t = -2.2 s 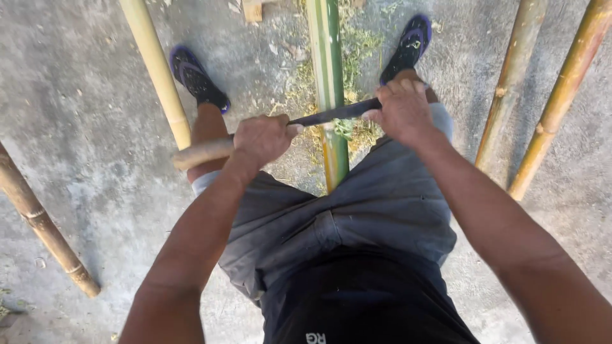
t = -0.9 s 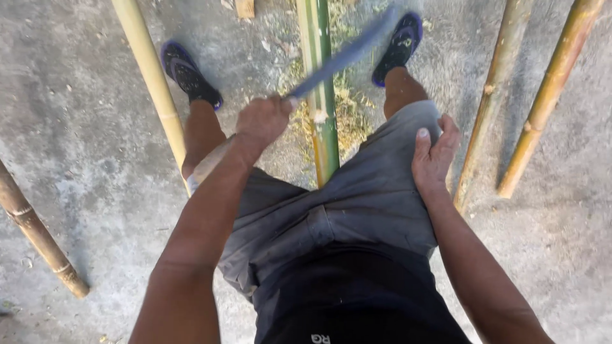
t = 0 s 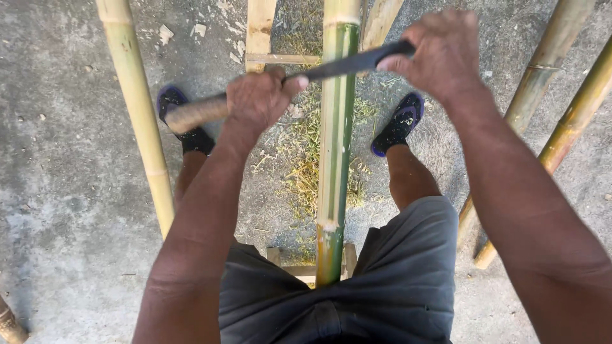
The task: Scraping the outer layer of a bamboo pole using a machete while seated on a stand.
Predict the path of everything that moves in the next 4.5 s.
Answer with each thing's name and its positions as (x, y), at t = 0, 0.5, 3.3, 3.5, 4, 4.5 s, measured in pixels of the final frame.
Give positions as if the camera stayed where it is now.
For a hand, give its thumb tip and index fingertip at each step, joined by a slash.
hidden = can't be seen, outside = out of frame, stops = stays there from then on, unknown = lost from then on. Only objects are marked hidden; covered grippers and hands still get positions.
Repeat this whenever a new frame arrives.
machete with wooden handle: (314, 75) (310, 20) (292, 37) (303, 121) (301, 52) (297, 147)
left hand: (307, 79)/(278, 95) (316, 29)/(298, 22) (291, 57)/(258, 60) (289, 129)/(262, 140) (287, 57)/(261, 70) (287, 151)/(262, 161)
right hand: (381, 67)/(405, 53) (394, 27)/(422, 12) (387, 48)/(406, 44) (369, 118)/(396, 113) (375, 53)/(398, 42) (365, 143)/(389, 134)

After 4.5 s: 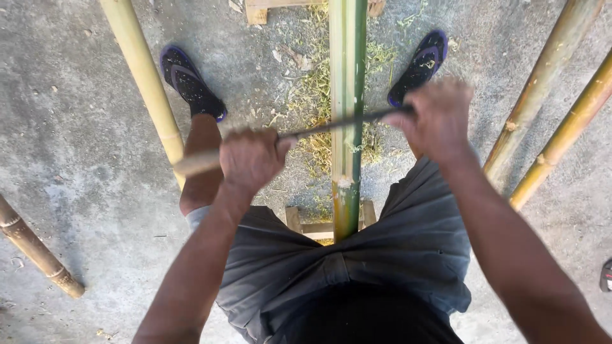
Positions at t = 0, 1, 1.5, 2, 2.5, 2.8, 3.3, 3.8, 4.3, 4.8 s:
machete with wooden handle: (306, 133) (304, 59) (312, 153) (318, 170) (308, 157) (290, 148) (224, 162) (240, 155) (235, 175) (248, 174)
green partly scraped bamboo pole: (347, 96) (347, 96) (347, 96) (347, 96) (347, 96) (347, 96) (347, 96) (347, 96) (334, 88) (348, 81)
left hand: (295, 139)/(268, 151) (294, 70)/(263, 79) (297, 163)/(273, 167) (307, 180)/(286, 175) (305, 174)/(285, 171) (289, 166)/(273, 167) (243, 181)/(243, 189) (249, 175)/(249, 179) (252, 185)/(253, 189) (262, 180)/(261, 183)
right hand: (384, 125)/(413, 111) (395, 49)/(419, 23) (380, 150)/(406, 134) (373, 171)/(390, 152) (440, 157)/(470, 131) (395, 175)/(421, 145) (320, 147)/(326, 106) (308, 3)/outside (312, 168)/(347, 140) (318, 172)/(343, 148)

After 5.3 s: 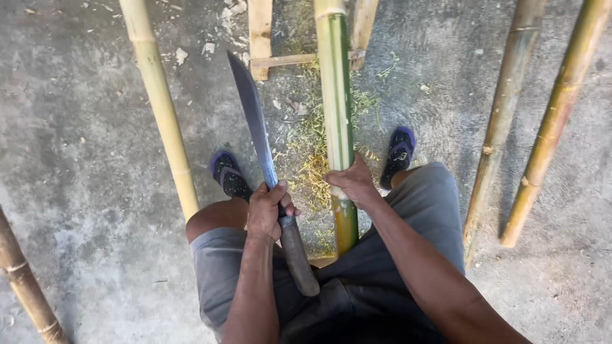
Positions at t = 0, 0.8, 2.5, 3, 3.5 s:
machete with wooden handle: (269, 174) (263, 166) outside (272, 22) (282, 46)
left hand: (285, 182)/(282, 189) (273, 178)/(283, 190) outside/(246, 1) unknown
right hand: (326, 180)/(336, 160) (332, 177)/(353, 153) unknown

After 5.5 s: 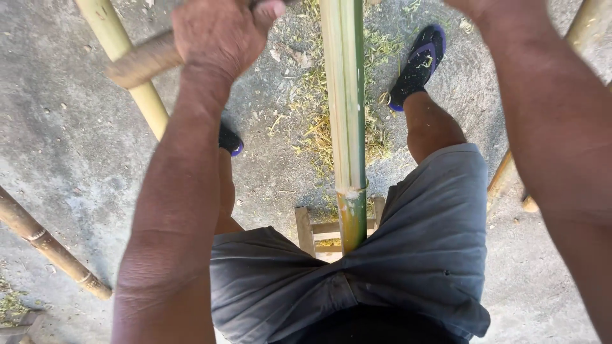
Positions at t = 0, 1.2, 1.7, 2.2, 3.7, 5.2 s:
machete with wooden handle: (254, 8) (318, 134) outside (310, 17) outside (302, 32)
left hand: (282, 20)/(244, 32) (307, 142)/(280, 153) outside (295, 31)/(265, 46) (285, 6)/(259, 18) (293, 42)/(265, 51)
right hand: (395, 17)/(424, 8) (400, 125)/(416, 106) unknown

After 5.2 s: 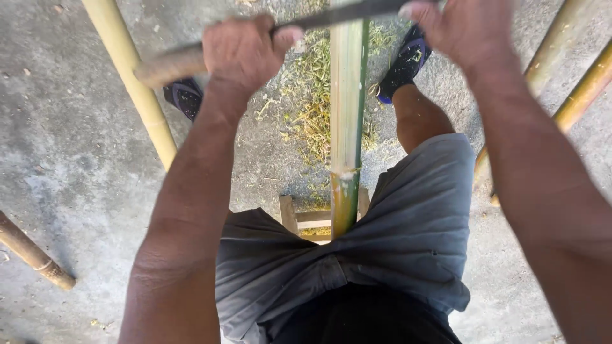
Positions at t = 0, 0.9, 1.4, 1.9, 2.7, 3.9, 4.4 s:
machete with wooden handle: (308, 22) (306, 26) (303, 39) (314, 156) (307, 63) (304, 50) (308, 108)
left hand: (299, 32)/(265, 40) (290, 41)/(264, 46) (293, 50)/(260, 52) (307, 167)/(283, 170) (297, 78)/(268, 85) (304, 73)/(272, 80) (301, 131)/(272, 140)

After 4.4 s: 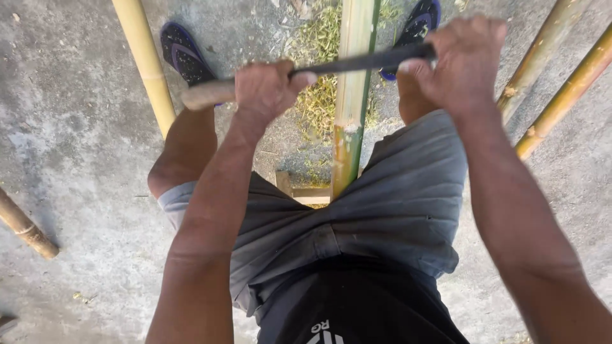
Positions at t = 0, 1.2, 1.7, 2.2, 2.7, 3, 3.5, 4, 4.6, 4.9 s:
machete with wooden handle: (323, 68) (307, 64) (324, 121) (337, 148) (224, 58) (202, 53) (190, 41) (211, 61) (321, 80) (320, 102)
left hand: (314, 90)/(285, 102) (307, 83)/(290, 97) (318, 125)/(302, 131) (324, 151)/(307, 151) (231, 83)/(243, 110) (214, 85)/(224, 104) (197, 54)/(213, 77) (222, 80)/(234, 99) (315, 86)/(296, 97) (313, 106)/(291, 106)
right hand: (398, 83)/(426, 68) (517, 85)/(543, 49) (452, 171)/(460, 167) (446, 174)/(461, 166) (321, 88)/(374, 49) outside outside (292, 145)/(291, 128) (398, 40)/(418, 1) (397, 98)/(413, 93)

